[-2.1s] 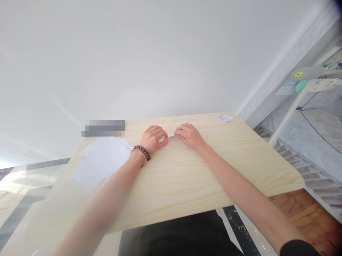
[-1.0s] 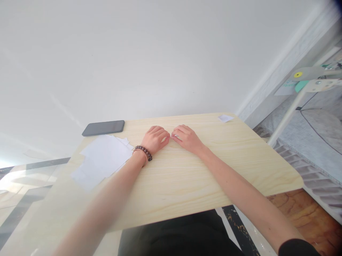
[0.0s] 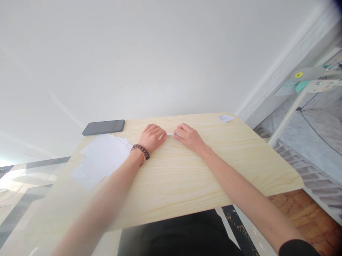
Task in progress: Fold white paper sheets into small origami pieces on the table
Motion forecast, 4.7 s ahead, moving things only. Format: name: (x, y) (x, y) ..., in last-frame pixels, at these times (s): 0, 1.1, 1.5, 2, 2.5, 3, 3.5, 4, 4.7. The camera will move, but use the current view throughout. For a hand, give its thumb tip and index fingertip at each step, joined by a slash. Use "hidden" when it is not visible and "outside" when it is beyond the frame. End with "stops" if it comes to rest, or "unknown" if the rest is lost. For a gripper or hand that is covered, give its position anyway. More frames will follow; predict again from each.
left hand: (164, 135)/(166, 136) (160, 133)/(160, 130) (166, 137)/(164, 132) (168, 139)/(170, 131) (167, 136)/(168, 137) (168, 137)/(169, 136) (168, 136)/(169, 134) (168, 134)/(166, 131) (166, 135)/(170, 131)

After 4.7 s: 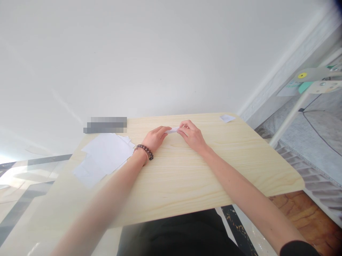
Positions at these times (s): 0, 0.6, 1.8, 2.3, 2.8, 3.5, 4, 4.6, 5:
white paper origami piece: (173, 131) (170, 129) (168, 136) (163, 143) (161, 144) (165, 146) stops
left hand: (167, 134)/(172, 130) (167, 134)/(168, 126) (171, 134)/(171, 134) (169, 134)/(169, 137) (170, 134)/(169, 138) stops
right hand: (180, 132)/(176, 133) (180, 131)/(175, 131) (177, 134)/(175, 133) (176, 137)/(172, 136) (176, 138)/(171, 137) (176, 137)/(178, 144) (176, 139)/(176, 142) stops

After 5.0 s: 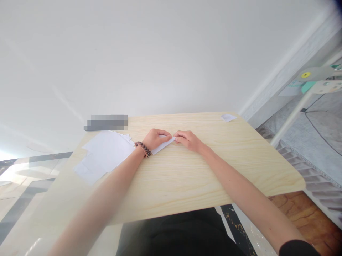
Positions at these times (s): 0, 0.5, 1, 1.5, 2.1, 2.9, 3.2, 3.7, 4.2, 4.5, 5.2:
white paper origami piece: (165, 144) (164, 144) (173, 130) (178, 131) stops
left hand: (172, 137)/(171, 139) (172, 137)/(172, 139) (170, 133)/(169, 128) (170, 134)/(167, 131) (170, 132)/(168, 132) (170, 133)/(173, 132) (171, 135)/(172, 133) (171, 134)/(169, 133) (171, 135)/(168, 137) (171, 134)/(167, 135) (170, 133)/(166, 135)
right hand: (177, 139)/(176, 142) (177, 139)/(177, 143) (183, 131)/(182, 133) (184, 132)/(184, 130) (180, 135)/(177, 134) (179, 134)/(176, 133) (178, 134)/(176, 134) (178, 134)/(176, 134) (177, 135)/(174, 133) (178, 133)/(175, 131) (178, 133)/(177, 136)

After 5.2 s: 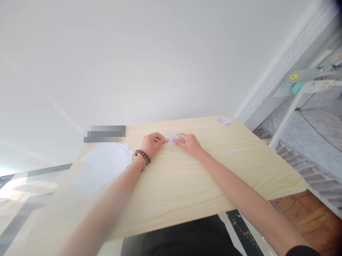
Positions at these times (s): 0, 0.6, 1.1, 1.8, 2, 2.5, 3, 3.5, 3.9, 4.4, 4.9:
white paper origami piece: (174, 138) (174, 137) (173, 138) (174, 138) (173, 136) (170, 136) (171, 136) (169, 138) (168, 140) (171, 136) (167, 145)
left hand: (168, 140)/(164, 142) (167, 137)/(165, 140) (166, 139)/(167, 141) (170, 143)/(168, 147) (168, 142)/(165, 150) (167, 140)/(165, 149) (167, 140)/(166, 148) (168, 141)/(167, 149) (169, 142)/(165, 152) (167, 140)/(167, 149) (169, 142)/(167, 148)
right hand: (175, 140)/(175, 142) (177, 138)/(177, 143) (177, 139)/(177, 143) (176, 140)/(177, 143) (176, 138)/(174, 138) (179, 135)/(175, 140) (178, 134)/(175, 140) (178, 137)/(175, 143) (177, 138)/(176, 146) (179, 134)/(179, 142) (175, 142)/(176, 151)

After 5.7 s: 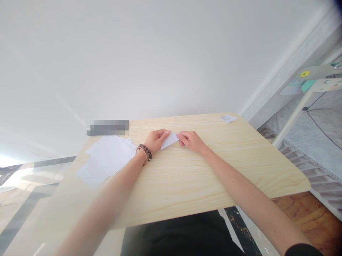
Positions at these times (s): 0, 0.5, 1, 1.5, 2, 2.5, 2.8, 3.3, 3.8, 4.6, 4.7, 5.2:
white paper origami piece: (170, 139) (174, 131) (174, 136) (174, 134) (178, 136) (175, 137) (174, 141) (171, 139) stops
left hand: (169, 131)/(171, 137) (170, 134)/(171, 141) (176, 143)/(174, 129) (175, 140)/(173, 131) (174, 140)/(175, 133) (170, 130)/(174, 140) (172, 131)/(172, 142) (169, 132)/(168, 140) (170, 133)/(171, 140) (170, 134)/(172, 135) stops
right hand: (179, 135)/(183, 145) (183, 130)/(182, 138) (180, 135)/(185, 141) (179, 140)/(179, 141) (180, 136)/(180, 141) (175, 135)/(179, 140) (177, 137)/(178, 139) (180, 137)/(178, 137) (177, 136)/(184, 143) stops

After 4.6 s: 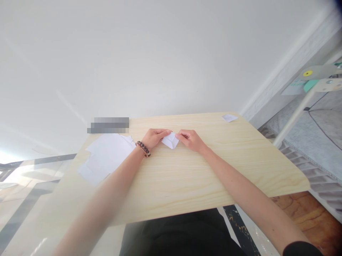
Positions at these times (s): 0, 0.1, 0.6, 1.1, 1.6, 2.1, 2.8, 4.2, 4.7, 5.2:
left hand: (170, 132)/(173, 134) (170, 132)/(172, 134) (170, 132)/(172, 132) (170, 135)/(173, 134) (169, 132)/(171, 133) (172, 136)/(173, 133) (173, 139)/(172, 137) (170, 133)/(171, 136) stops

